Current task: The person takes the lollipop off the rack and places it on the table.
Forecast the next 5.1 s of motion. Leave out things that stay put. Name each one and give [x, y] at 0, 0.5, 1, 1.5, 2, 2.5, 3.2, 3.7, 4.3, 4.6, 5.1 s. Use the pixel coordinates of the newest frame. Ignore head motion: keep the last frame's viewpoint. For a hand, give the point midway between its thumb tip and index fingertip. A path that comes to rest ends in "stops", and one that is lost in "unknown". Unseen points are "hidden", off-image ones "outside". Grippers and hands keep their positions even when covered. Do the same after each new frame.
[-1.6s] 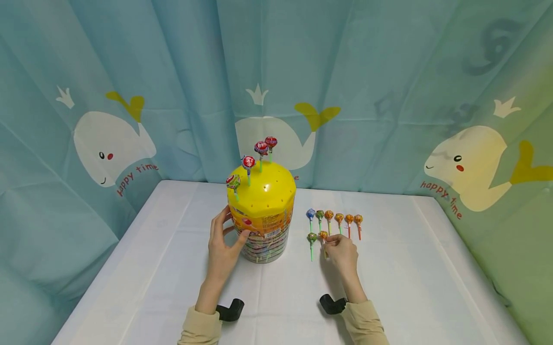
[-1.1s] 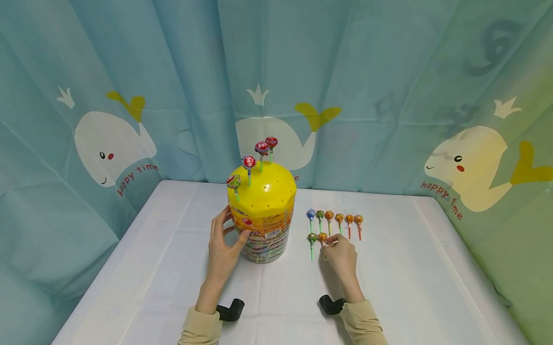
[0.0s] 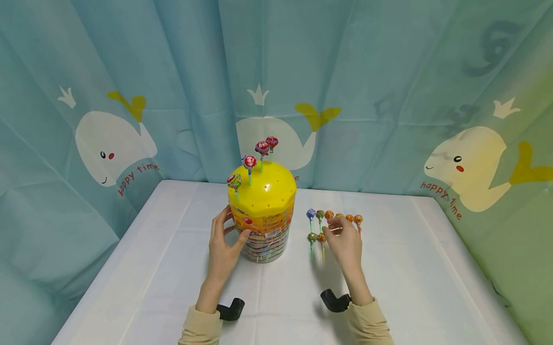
dark red lollipop: [272, 143] [272, 143] [272, 143] [272, 143] [272, 143] [273, 143] [275, 136] [288, 141] [306, 163] [317, 177] [328, 196]
right hand: [327, 226] [319, 204] [303, 178] [289, 162] [276, 152] [272, 150] [274, 144] [287, 150] [304, 171] [316, 186] [326, 206]

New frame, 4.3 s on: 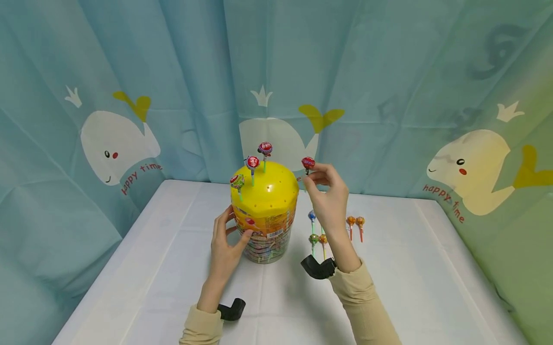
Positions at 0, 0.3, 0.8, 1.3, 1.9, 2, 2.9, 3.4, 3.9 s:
dark red lollipop: [308, 164] [320, 178] [330, 197] [339, 213] [337, 225] [337, 226] [333, 238] stops
right hand: [307, 173] [318, 187] [328, 207] [338, 223] [336, 235] [337, 237] [336, 247] [337, 251] [339, 242]

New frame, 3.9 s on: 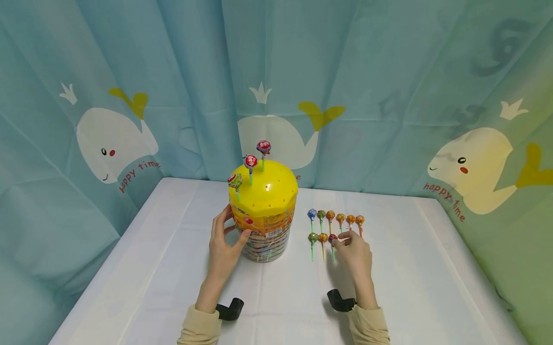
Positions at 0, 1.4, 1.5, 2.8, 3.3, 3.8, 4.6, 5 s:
blue lollipop with red logo: [251, 161] [251, 161] [251, 161] [249, 161] [251, 159] [263, 155] [319, 188] [336, 207]
right hand: [338, 241] [307, 191] [299, 185] [251, 167] [252, 164] [263, 161] [318, 194] [335, 214]

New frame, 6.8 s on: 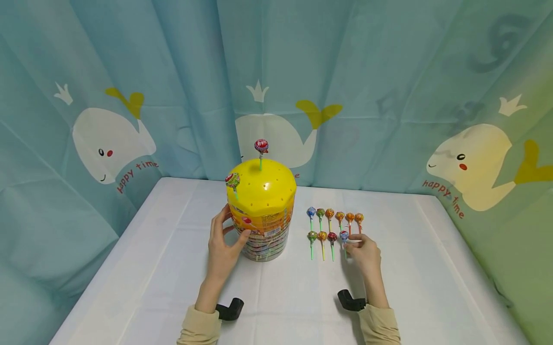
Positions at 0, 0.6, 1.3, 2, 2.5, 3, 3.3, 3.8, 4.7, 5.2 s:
right hand: [348, 243] [348, 245] [349, 245] [335, 218] [321, 191] [303, 167] [285, 157] [265, 152] [261, 150] [269, 146]

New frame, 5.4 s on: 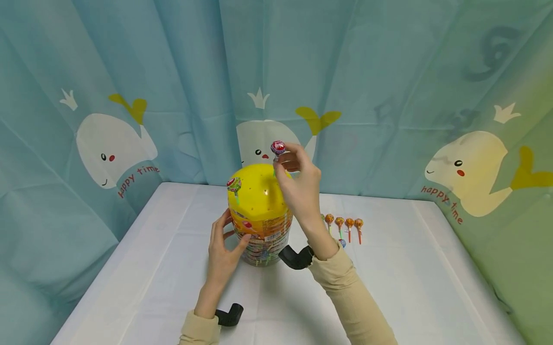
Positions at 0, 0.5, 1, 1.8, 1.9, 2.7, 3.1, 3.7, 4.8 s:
purple lollipop: [277, 148] [308, 166] [331, 193] [360, 214] [360, 216] [356, 233] [352, 241] stops
right hand: [277, 154] [304, 172] [328, 199] [358, 222] [359, 223] [359, 243] [357, 251] [357, 253] [358, 233]

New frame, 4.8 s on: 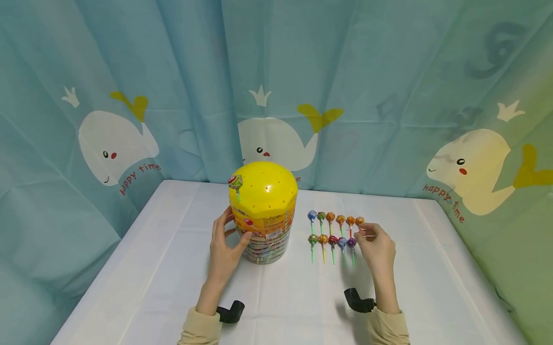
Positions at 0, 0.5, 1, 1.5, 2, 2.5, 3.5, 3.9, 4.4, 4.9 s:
green lollipop with red logo: [235, 182] [235, 182] [235, 182] [235, 182] [235, 182] [235, 182] [240, 175] [256, 174] [295, 190] [330, 208]
right hand: [359, 231] [341, 214] [310, 200] [281, 193] [250, 186] [238, 183] [241, 175] [256, 174] [295, 191] [330, 209]

